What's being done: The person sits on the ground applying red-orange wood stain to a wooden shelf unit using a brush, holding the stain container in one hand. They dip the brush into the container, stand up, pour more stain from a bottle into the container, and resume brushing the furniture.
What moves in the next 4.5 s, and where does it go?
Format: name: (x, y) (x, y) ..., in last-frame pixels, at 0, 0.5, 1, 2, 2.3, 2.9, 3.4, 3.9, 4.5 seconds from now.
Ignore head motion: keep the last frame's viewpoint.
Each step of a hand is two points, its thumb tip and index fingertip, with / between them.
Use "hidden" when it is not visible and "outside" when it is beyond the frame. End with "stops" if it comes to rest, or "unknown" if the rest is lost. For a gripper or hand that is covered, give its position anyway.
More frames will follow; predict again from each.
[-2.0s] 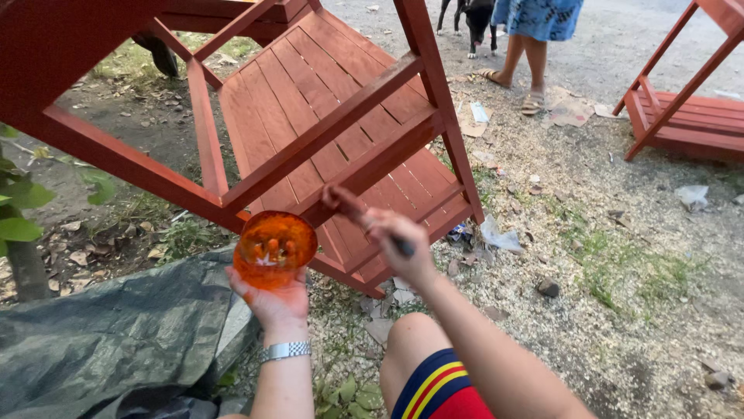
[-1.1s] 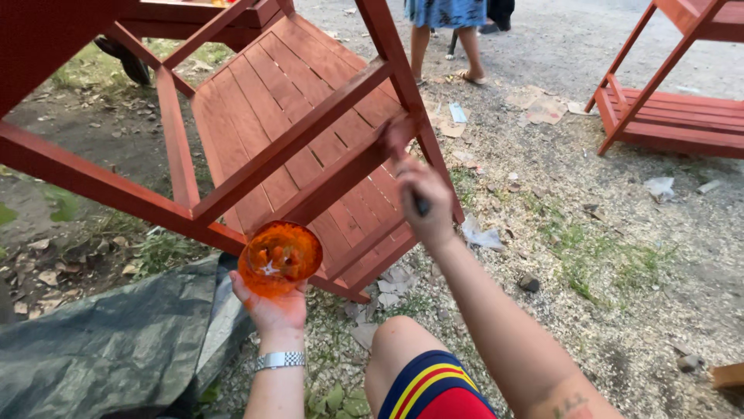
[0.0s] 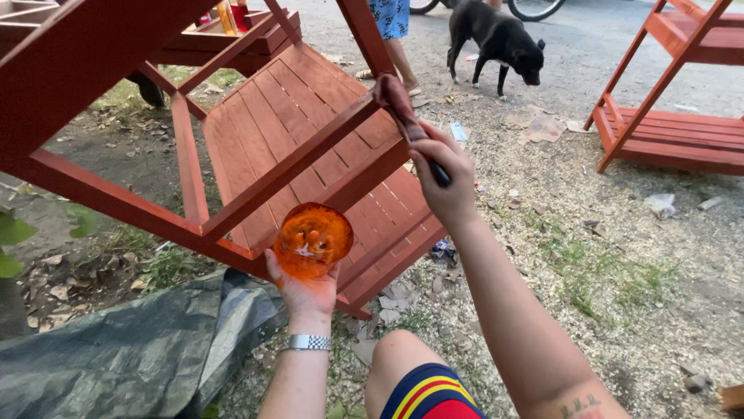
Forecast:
orange-stained plastic cup: (313, 240) (318, 227) (323, 223) (279, 263) (244, 285) (261, 286) (234, 287) (247, 286) (241, 293)
paintbrush: (410, 126) (410, 130) (435, 175) (405, 127) (306, 198) (398, 167) (315, 229) (366, 184) (434, 157)
left hand: (265, 254)/(291, 232) (271, 240)/(300, 217) (273, 234)/(301, 213) (231, 284)/(256, 255) (197, 321)/(215, 285) (211, 308)/(232, 277) (186, 318)/(201, 283) (199, 321)/(215, 283) (186, 326)/(205, 286)
right hand: (418, 157)/(419, 152) (406, 142)/(406, 137) (433, 176)/(433, 174) (411, 137)/(411, 136) (300, 226)/(298, 219) (405, 185)/(399, 177) (308, 251)/(311, 245) (352, 197)/(358, 202) (432, 162)/(426, 167)

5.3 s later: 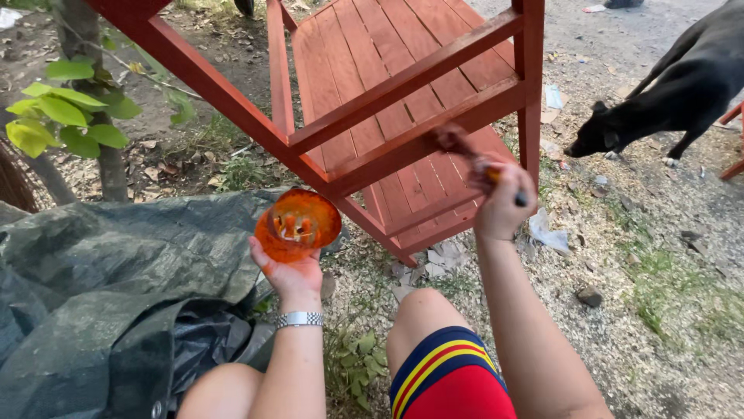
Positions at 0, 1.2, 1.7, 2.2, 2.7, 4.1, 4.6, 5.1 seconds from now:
orange-stained plastic cup: (298, 225) (283, 226) (281, 227) (282, 226) (279, 225) (256, 246) (302, 262) (306, 270)
paintbrush: (478, 162) (381, 191) (384, 203) (363, 179) (368, 169) (373, 241) (375, 235) (377, 199)
left hand: (249, 242)/(267, 214) (234, 248)/(255, 218) (233, 249)/(251, 220) (233, 250)/(252, 219) (231, 252)/(249, 222) (213, 274)/(227, 245) (263, 276)/(284, 253) (265, 282)/(286, 258)
right hand: (510, 166)/(492, 165) (408, 241)/(404, 233) (397, 246)/(389, 236) (399, 164)/(390, 167) (400, 164)/(395, 165) (375, 260)/(371, 254) (383, 254)/(379, 250) (410, 198)/(403, 199)

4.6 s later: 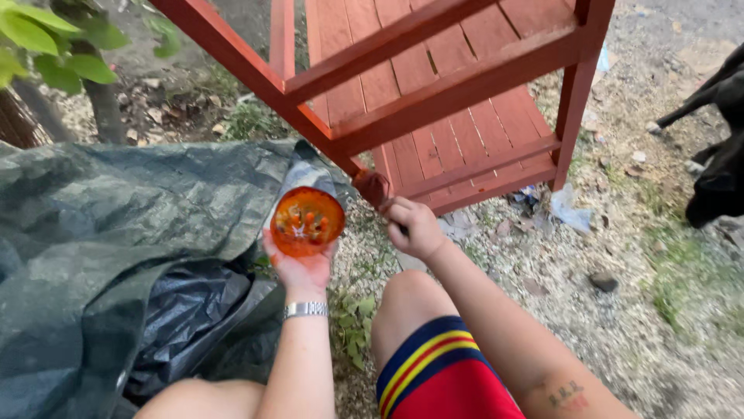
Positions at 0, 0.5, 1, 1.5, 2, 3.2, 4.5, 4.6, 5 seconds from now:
orange-stained plastic cup: (306, 221) (310, 229) (315, 231) (316, 231) (324, 230) (339, 228) (347, 234) (345, 233) (336, 237)
paintbrush: (382, 199) (388, 161) (391, 173) (400, 162) (394, 181) (422, 192) (410, 187) (418, 186) (414, 205)
left hand: (265, 232)/(288, 210) (266, 238)/(290, 215) (272, 240)/(295, 215) (273, 239)/(295, 216) (281, 235)/(305, 212) (298, 235)/(319, 215) (305, 238)/(322, 219) (304, 237)/(323, 218) (295, 243)/(310, 222)
right hand: (390, 220)/(386, 216) (425, 162)/(417, 163) (429, 167)/(422, 165) (438, 168)/(432, 166) (407, 178)/(402, 184) (428, 208)/(433, 182) (422, 206)/(416, 178) (423, 207)/(416, 184) (429, 224)/(429, 195)

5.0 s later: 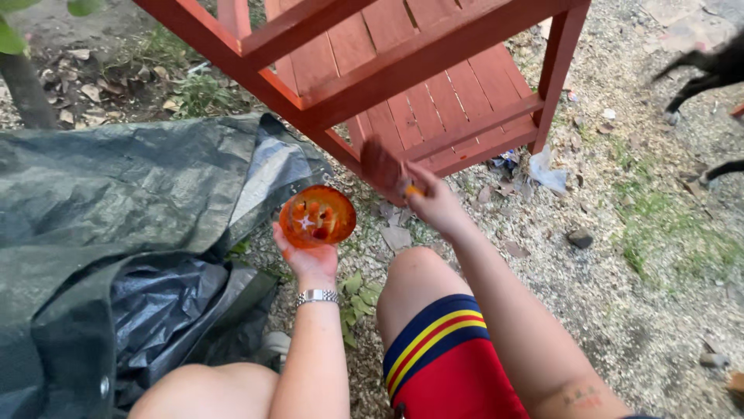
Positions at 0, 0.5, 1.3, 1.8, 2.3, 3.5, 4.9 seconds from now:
orange-stained plastic cup: (316, 216) (292, 219) (281, 224) (289, 222) (285, 225) (319, 208) (339, 197)
paintbrush: (394, 177) (359, 181) (376, 183) (375, 189) (393, 201) (386, 169) (424, 158)
left hand: (272, 226)/(287, 203) (245, 235)/(260, 207) (237, 243)/(254, 214) (243, 240)/(258, 211) (240, 243)/(259, 212) (274, 219)/(292, 193) (295, 206)/(312, 182)
right hand: (411, 196)/(408, 165) (360, 194)/(355, 181) (398, 220)/(389, 183) (384, 209)/(382, 184) (407, 231)/(403, 196) (391, 183)/(395, 163) (419, 187)/(434, 155)

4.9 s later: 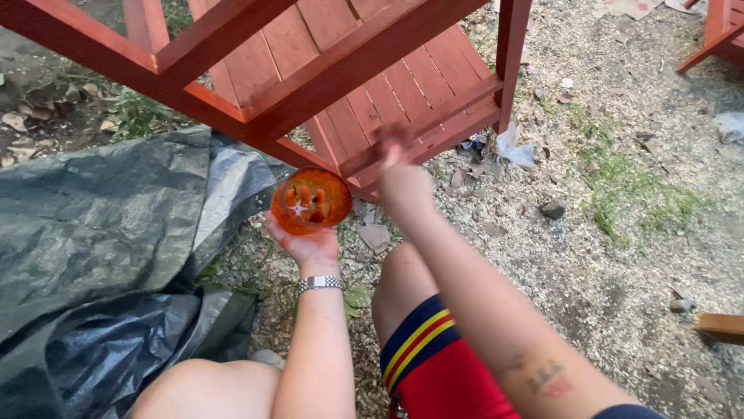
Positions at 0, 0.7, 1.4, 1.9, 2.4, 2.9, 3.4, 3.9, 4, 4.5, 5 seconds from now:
orange-stained plastic cup: (310, 201) (313, 204) (319, 203) (314, 204) (314, 205) (316, 204) (331, 205) (338, 203) (338, 202) (335, 204) (335, 212)
paintbrush: (392, 149) (397, 220) (354, 214) (377, 175) (425, 126) (500, 94) (453, 117) (442, 110) (481, 82) (453, 102) (426, 145)
left hand: (264, 217)/(280, 189) (270, 213)/(285, 178) (282, 201)/(300, 183) (272, 217)/(288, 199) (270, 216)/(286, 196) (273, 217)/(288, 196) (287, 212)/(305, 193) (296, 208)/(313, 191) (296, 208)/(313, 192) (294, 208)/(313, 192) (293, 215)/(313, 198)
right hand: (391, 180)/(402, 145) (441, 256)/(414, 230) (390, 231)/(358, 217) (389, 188)/(387, 166) (434, 170)/(429, 123) (512, 127)/(497, 93) (476, 143)/(445, 97) (456, 121)/(451, 119) (487, 95)/(477, 80) (471, 115)/(457, 99) (436, 179)/(435, 159)

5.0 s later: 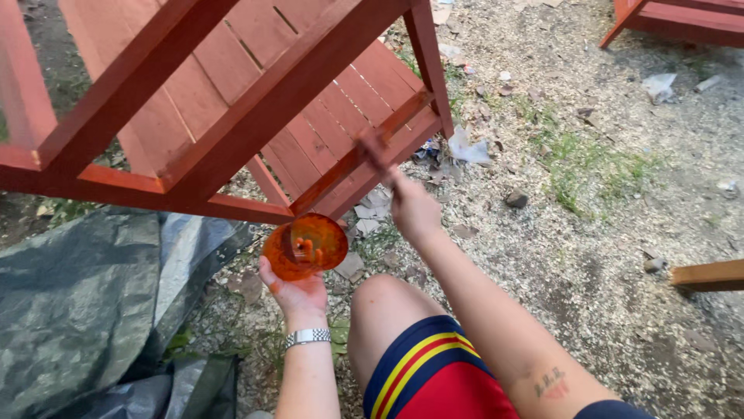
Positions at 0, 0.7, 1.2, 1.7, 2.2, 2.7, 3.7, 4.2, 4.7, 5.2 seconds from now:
orange-stained plastic cup: (305, 247) (314, 242) (303, 246) (290, 254) (275, 266) stops
paintbrush: (381, 162) (394, 182) (441, 148) (332, 233) (344, 214) (387, 198) (353, 208) (325, 199) (310, 197) (319, 185)
left hand: (261, 260)/(280, 237) (270, 256)/(287, 231) (258, 263)/(276, 234) (246, 275)/(263, 246) (232, 292)/(245, 263) (225, 301)/(239, 267) stops
right hand: (398, 193)/(394, 173) (407, 189)/(406, 177) (427, 171)/(425, 163) (355, 245)/(344, 229) (356, 230)/(349, 228) (383, 217)/(378, 207) (369, 220)/(361, 197) (337, 218)/(332, 188) (329, 198)/(317, 188) (333, 200)/(315, 177)

